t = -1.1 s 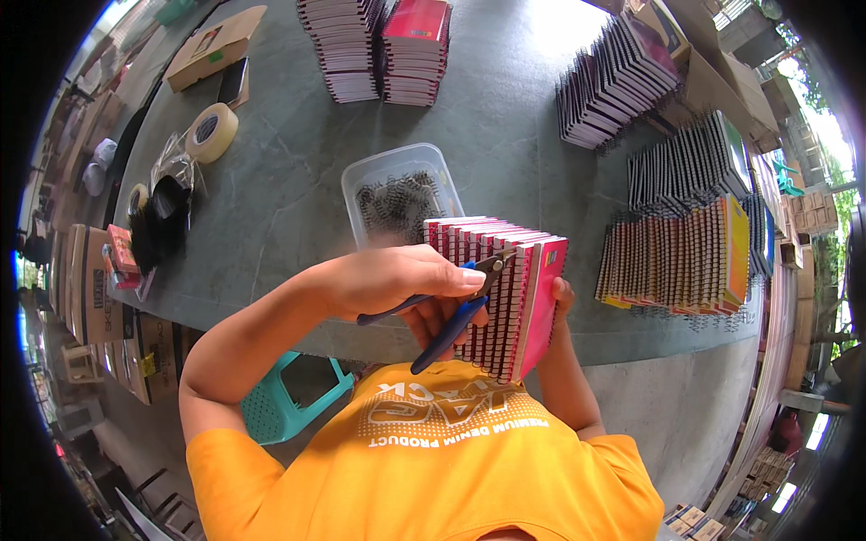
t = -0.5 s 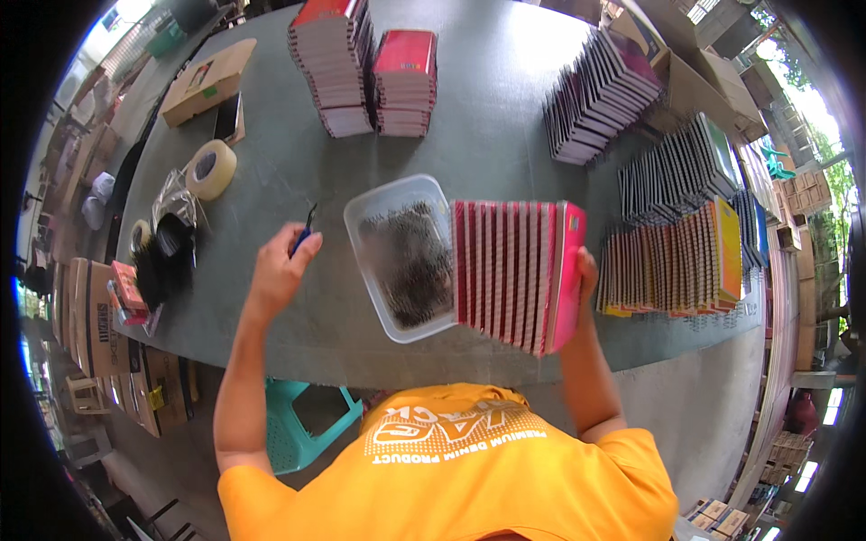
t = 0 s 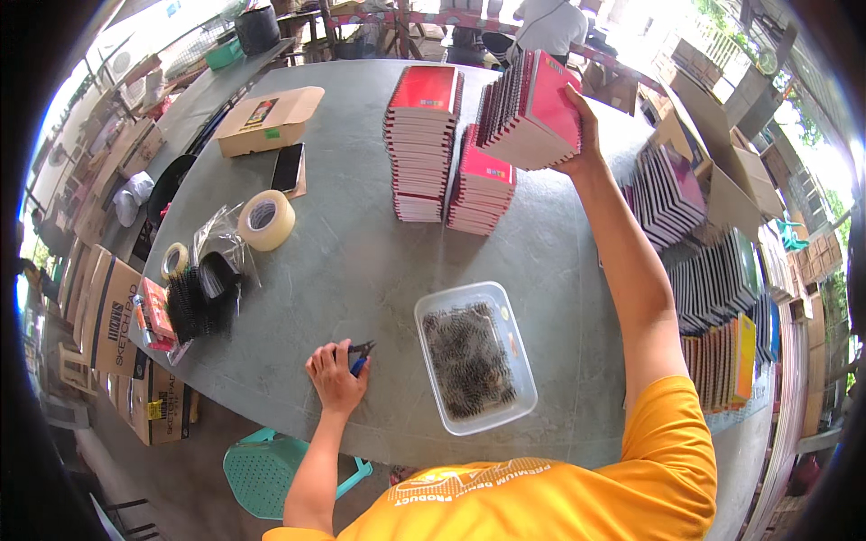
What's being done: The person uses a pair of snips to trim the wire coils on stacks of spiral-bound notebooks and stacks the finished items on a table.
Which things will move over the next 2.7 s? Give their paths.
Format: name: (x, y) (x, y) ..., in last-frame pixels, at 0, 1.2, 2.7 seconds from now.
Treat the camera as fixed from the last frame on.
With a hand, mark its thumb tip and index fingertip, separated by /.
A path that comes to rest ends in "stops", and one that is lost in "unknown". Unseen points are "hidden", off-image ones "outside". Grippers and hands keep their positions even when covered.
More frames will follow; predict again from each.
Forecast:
blue-handled snips: (360, 356) (352, 356) (628, 353)
bundle of pink-red spiral notebooks: (530, 111) (491, 127) (523, 155)
left hand: (364, 362)/(345, 347) (363, 363)/(340, 343) (639, 359)/(634, 365)
right hand: (563, 92)/(536, 90) (496, 93)/(490, 116) (719, 365)/(703, 350)

